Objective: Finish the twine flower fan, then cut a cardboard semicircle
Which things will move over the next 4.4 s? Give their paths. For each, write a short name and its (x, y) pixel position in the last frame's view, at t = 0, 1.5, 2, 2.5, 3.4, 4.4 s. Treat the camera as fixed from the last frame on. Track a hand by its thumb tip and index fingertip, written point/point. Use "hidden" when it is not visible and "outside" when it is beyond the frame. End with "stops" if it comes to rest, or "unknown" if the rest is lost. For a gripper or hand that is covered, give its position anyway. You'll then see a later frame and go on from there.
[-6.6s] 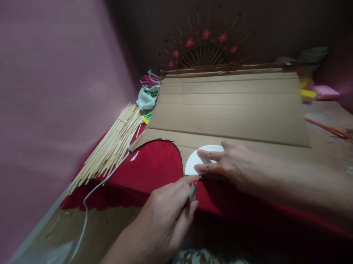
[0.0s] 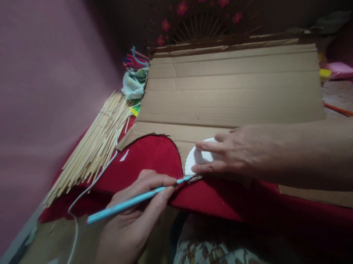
light blue pen: (142, 197) (136, 194) (138, 190) (106, 201) (151, 166) (152, 163)
white half paper plate: (205, 155) (204, 156) (204, 155) (204, 156) (203, 162) (128, 118)
left hand: (171, 186)/(176, 183) (166, 183)/(169, 181) (169, 180)/(172, 180) (146, 183)/(149, 175) (144, 169)/(158, 147) (114, 126)/(114, 122)
right hand: (227, 173)/(192, 170) (226, 173)/(191, 169) (224, 171)/(192, 170) (230, 169)/(194, 173) (220, 162)/(193, 143) (322, 198)/(286, 174)

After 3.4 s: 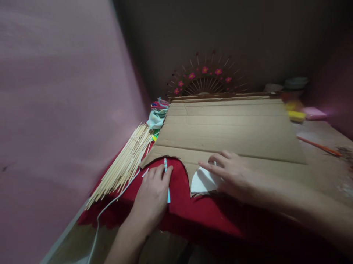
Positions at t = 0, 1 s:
white half paper plate: (206, 180) (156, 145)
left hand: (161, 184)/(172, 167) (148, 150)/(147, 147)
right hand: (221, 182)/(199, 165) (291, 210)/(272, 194)

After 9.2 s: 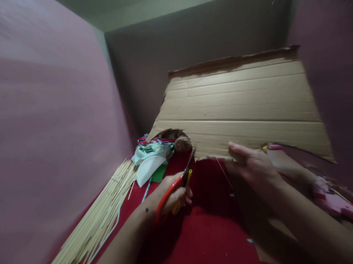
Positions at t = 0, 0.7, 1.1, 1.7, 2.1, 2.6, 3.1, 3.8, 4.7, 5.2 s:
large brown cardboard sheet: (238, 110) (196, 149) (191, 149) stops
scissors with red and yellow handles: (184, 180) (167, 169) (167, 168) (179, 174) (174, 169) (176, 168) (177, 165) (194, 155) (186, 175) (184, 172)
left hand: (191, 189)/(192, 189) (169, 177)/(182, 168) (167, 166)/(179, 160) (181, 168)/(182, 176) (178, 164)/(177, 175) (180, 163)/(187, 161) (178, 160)/(178, 173) (175, 170)/(190, 162) (185, 166)/(191, 186) (182, 163)/(186, 175)
right hand: (233, 143)/(237, 144) (208, 166)/(209, 166) (220, 187)/(230, 197) (188, 169)/(193, 177) (187, 166)/(187, 175) (194, 168)/(190, 182) (201, 165)/(201, 172) (220, 147)/(218, 149) (200, 162)/(201, 172) (205, 152)/(209, 154)

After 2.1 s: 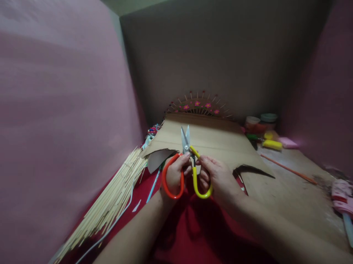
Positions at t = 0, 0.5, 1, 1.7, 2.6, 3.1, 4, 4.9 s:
scissors with red and yellow handles: (187, 158) (188, 157) (189, 154) (208, 144) (199, 164) (197, 160) (191, 160) (203, 138)
left hand: (191, 153)/(189, 163) (194, 152)/(199, 151) (191, 149)/(190, 161) (190, 157)/(204, 151) (198, 155)/(204, 174) (195, 152)/(199, 163) (188, 151)/(193, 149) (202, 160)/(195, 148)
right hand: (200, 155)/(199, 163) (206, 158)/(202, 170) (212, 156)/(213, 162) (235, 138)/(234, 141) (214, 152)/(214, 162) (219, 143)/(223, 146) (219, 139)/(218, 147) (227, 150)/(220, 154)

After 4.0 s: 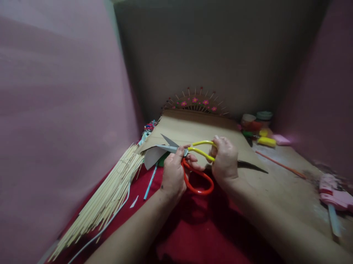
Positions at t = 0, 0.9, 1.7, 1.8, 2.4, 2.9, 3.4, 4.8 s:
large brown cardboard sheet: (199, 134) (199, 134) (203, 140) (202, 140) (227, 99) (266, 60) (231, 92) (220, 92)
scissors with red and yellow handles: (188, 155) (200, 134) (163, 143) (165, 143) (168, 147) (183, 154) (185, 154) (190, 160)
left hand: (184, 146)/(190, 145) (199, 156)/(192, 144) (181, 147)/(178, 146) (181, 148)/(179, 147) (175, 152)/(176, 149) (182, 163)/(183, 160) (181, 167)/(182, 166) (183, 173)/(182, 171)
right hand: (216, 135)/(214, 143) (223, 145)/(216, 149) (219, 163)/(220, 161) (215, 162)/(218, 157) (233, 141)/(242, 141) (242, 131)/(252, 124) (229, 143)/(241, 146) (236, 144)/(251, 147)

